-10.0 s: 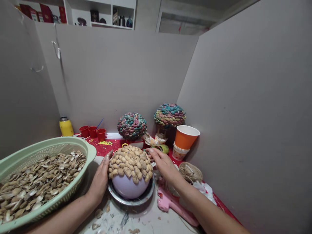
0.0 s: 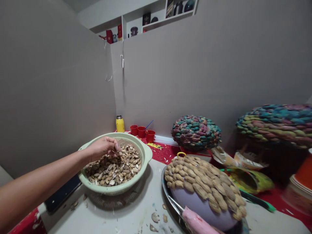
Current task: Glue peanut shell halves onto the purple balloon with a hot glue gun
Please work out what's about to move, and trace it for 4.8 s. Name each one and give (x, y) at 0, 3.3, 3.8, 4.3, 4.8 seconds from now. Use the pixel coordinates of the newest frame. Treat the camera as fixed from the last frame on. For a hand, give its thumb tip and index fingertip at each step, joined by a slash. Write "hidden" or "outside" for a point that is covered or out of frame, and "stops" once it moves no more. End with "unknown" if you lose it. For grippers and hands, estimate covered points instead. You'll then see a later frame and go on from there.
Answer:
peanut shell half: hidden hidden (147, 160) (209, 222) (235, 232)
left hand: (119, 148)/(118, 150) (137, 166)/(142, 165) (152, 163)/(148, 160) (217, 221)/(197, 211) (243, 230)/(219, 219)

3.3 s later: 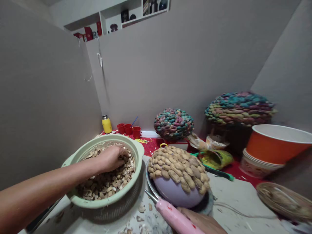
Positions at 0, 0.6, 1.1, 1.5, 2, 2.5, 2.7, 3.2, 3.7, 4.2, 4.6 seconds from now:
pink hot glue gun: hidden hidden (225, 220) (228, 209) (238, 216) (305, 225) outside outside outside outside outside
peanut shell half: hidden (128, 158) (175, 203) (193, 206) (196, 219) outside outside (181, 196) (182, 198) (182, 200) (183, 201)
left hand: (122, 165)/(126, 163) (132, 160)/(129, 157) (179, 201)/(167, 196) (196, 204)/(184, 199) (195, 213)/(187, 205) outside (200, 229)/(187, 212) (183, 194)/(174, 182) (184, 197)/(173, 183) (182, 197)/(169, 180) (180, 197)/(168, 179)

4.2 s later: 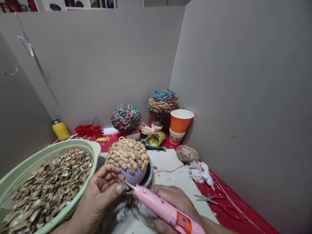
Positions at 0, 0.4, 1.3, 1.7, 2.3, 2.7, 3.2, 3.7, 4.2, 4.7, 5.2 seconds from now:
peanut shell half: (125, 187) (126, 187) (127, 186) (126, 184) (124, 181) (123, 181) (122, 179) (122, 178) (121, 177) (121, 177) (125, 183)
left hand: (123, 184)/(117, 173) (123, 184)/(117, 173) (125, 185)/(118, 174) (124, 185)/(115, 173) (121, 182)/(113, 171) (120, 183)/(113, 171) (118, 181)/(111, 169) (117, 178)/(111, 169) (116, 178)/(109, 168) (118, 178)/(111, 169) (124, 185)/(116, 175)

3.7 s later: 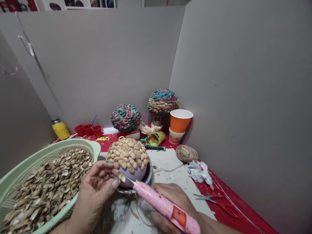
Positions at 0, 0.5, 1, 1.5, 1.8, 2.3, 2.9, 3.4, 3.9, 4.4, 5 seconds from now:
peanut shell half: (122, 177) (121, 176) (121, 176) (125, 182) (125, 181) (124, 179) (123, 177) stops
left hand: (117, 177)/(111, 169) (116, 177)/(109, 167) (118, 177)/(111, 168) (124, 183)/(116, 174) (125, 183)/(116, 174) (123, 180)/(115, 172) (122, 179)/(113, 171) (119, 177)/(112, 170) stops
right hand: (153, 217)/(161, 217) (152, 215)/(162, 218) (153, 216)/(162, 222) (151, 217)/(159, 220) (151, 215)/(160, 222) (149, 213)/(160, 222) (148, 215)/(157, 222) (149, 213)/(152, 218) (150, 215)/(159, 222) (151, 214)/(160, 220) (149, 212)/(160, 219)

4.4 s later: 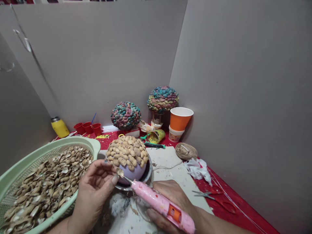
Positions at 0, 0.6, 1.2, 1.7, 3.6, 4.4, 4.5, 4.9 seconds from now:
pink hot glue gun: (161, 205) (161, 204) (165, 202) (162, 157) hidden (153, 167) (153, 167) hidden
peanut shell half: (120, 173) (121, 174) (120, 174) (112, 168) hidden hidden (115, 184) (126, 164)
left hand: (117, 174)/(110, 167) (117, 175)/(110, 168) (116, 175)/(109, 168) (108, 170)/(99, 163) unknown
right hand: (150, 211)/(160, 216) (148, 209)/(159, 215) (152, 204)/(165, 213) (154, 158)/(157, 162) (128, 160)/(126, 139) (133, 146)/(129, 137) stops

